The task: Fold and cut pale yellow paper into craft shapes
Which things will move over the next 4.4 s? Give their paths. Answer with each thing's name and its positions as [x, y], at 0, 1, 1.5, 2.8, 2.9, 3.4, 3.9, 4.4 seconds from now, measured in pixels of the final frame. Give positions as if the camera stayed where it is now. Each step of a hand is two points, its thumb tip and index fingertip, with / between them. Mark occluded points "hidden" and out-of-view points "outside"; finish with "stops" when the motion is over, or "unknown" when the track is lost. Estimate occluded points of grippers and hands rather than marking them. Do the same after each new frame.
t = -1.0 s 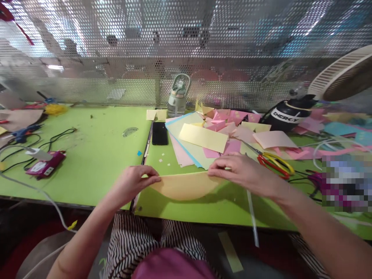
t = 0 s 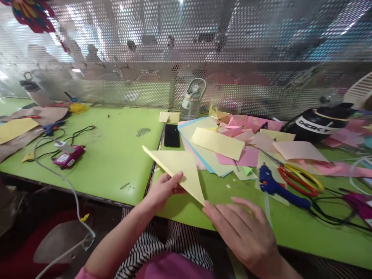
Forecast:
pale yellow folded paper triangle: [183, 170] [194, 175] [200, 177] [195, 181] [193, 178] [194, 178] [190, 185] [189, 186]
left hand: [183, 171]/[187, 177] [180, 171]/[186, 175] [184, 176]/[188, 185] [167, 171]/[168, 177] [165, 169]/[166, 174] [153, 173]/[153, 171] [162, 189]/[166, 182] [175, 194]/[175, 196]
right hand: [214, 211]/[204, 202] [195, 201]/[197, 213] [195, 205]/[196, 222] [205, 207]/[207, 218] [207, 206]/[207, 214] [222, 204]/[221, 207] [227, 198]/[226, 188] [208, 199]/[208, 201]

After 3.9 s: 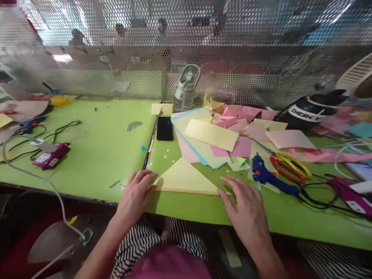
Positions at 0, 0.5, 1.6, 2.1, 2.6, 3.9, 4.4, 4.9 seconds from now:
left hand: [155, 184]/[159, 177] [168, 189]/[169, 191] [160, 187]/[157, 191] [145, 187]/[141, 190] [191, 215]/[185, 188] [192, 219]/[185, 194] [197, 229]/[186, 195] [197, 234]/[182, 195]
right hand: [221, 189]/[220, 180] [202, 191]/[203, 193] [196, 189]/[204, 193] [202, 190]/[208, 193] [203, 196]/[198, 192] [192, 208]/[189, 195] stops

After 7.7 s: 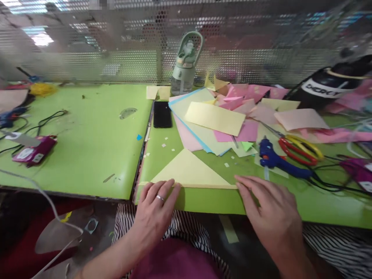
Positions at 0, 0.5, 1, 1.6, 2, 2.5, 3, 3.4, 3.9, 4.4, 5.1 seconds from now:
pale yellow folded paper triangle: [186, 170] [188, 170] [187, 171] [188, 171] [188, 167] [189, 168] [189, 169] [189, 167] [188, 170] [191, 173] [197, 156]
left hand: [170, 195]/[180, 184] [215, 221]/[206, 189] [228, 236]/[212, 190] [225, 229]/[212, 190] [207, 221]/[188, 176] [185, 214]/[174, 174] [178, 224]/[180, 178] [203, 231]/[192, 181] [188, 202]/[188, 186] [177, 186]/[184, 182] [177, 171]/[186, 165]
right hand: [237, 184]/[232, 176] [230, 190]/[230, 194] [231, 189]/[232, 193] [220, 213]/[216, 192] [212, 204]/[214, 186] [206, 204]/[211, 183] [208, 206]/[214, 186] [208, 206]/[213, 188] [209, 202]/[208, 187] [226, 193]/[223, 184] [222, 171]/[215, 160]

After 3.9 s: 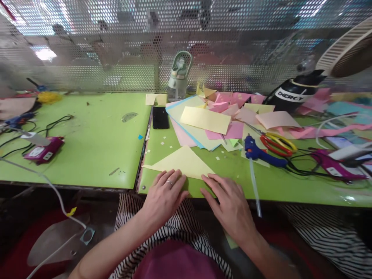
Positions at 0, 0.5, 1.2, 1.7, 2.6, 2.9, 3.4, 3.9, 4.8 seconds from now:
pale yellow folded paper triangle: [184, 163] [188, 166] [192, 149] [193, 157] [195, 174] [195, 178] [192, 172] stops
left hand: [185, 189]/[185, 176] [176, 178]/[182, 174] [176, 161]/[183, 157] [177, 176]/[188, 166] [194, 204]/[200, 190] [190, 194]/[193, 185] [184, 179]/[180, 183] [180, 171]/[183, 168] [183, 173]/[184, 160]
right hand: [204, 188]/[202, 176] [218, 180]/[215, 174] [212, 160]/[207, 154] [215, 174]/[208, 172] [205, 196]/[195, 175] [208, 186]/[194, 180] [207, 177]/[208, 182] [201, 167]/[202, 170] [203, 169]/[198, 166]

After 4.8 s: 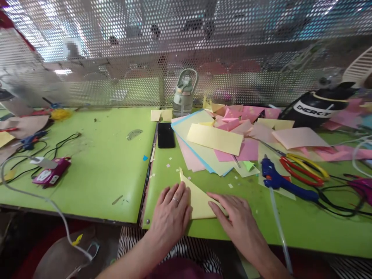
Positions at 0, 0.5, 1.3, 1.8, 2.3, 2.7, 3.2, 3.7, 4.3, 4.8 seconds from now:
left hand: [188, 204]/[190, 188] [190, 205]/[190, 189] [194, 212]/[189, 192] [203, 225]/[189, 193] [205, 229]/[189, 194] [206, 229]/[190, 194] [202, 223]/[190, 195] [196, 214]/[189, 194] [190, 210]/[189, 196] [195, 214]/[188, 197]
right hand: [211, 201]/[206, 195] [212, 203]/[207, 196] [212, 202]/[206, 196] [208, 204]/[207, 196] [208, 205]/[206, 196] [207, 204]/[205, 196] [208, 204]/[206, 197] [209, 204]/[205, 198] [218, 208]/[216, 201] [226, 214]/[224, 204]

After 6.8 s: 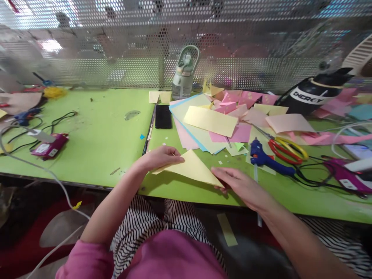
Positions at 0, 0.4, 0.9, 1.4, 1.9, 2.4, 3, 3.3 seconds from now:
pale yellow folded paper triangle: [191, 167] [197, 172] [198, 177] [199, 186] [201, 185] [201, 181] [201, 179] [196, 179]
left hand: [186, 160]/[178, 163] [190, 164]/[183, 166] [192, 175]/[188, 176] [202, 179]/[181, 184] [202, 179]/[183, 186] [202, 174]/[183, 180] [199, 170]/[186, 180] [196, 172]/[190, 180]
right hand: [211, 167]/[210, 179] [223, 178]/[209, 172] [222, 180]/[211, 179] [210, 167]/[206, 170] [218, 157]/[212, 163] [209, 165]/[210, 174] [209, 172]/[213, 182] [207, 172]/[212, 186]

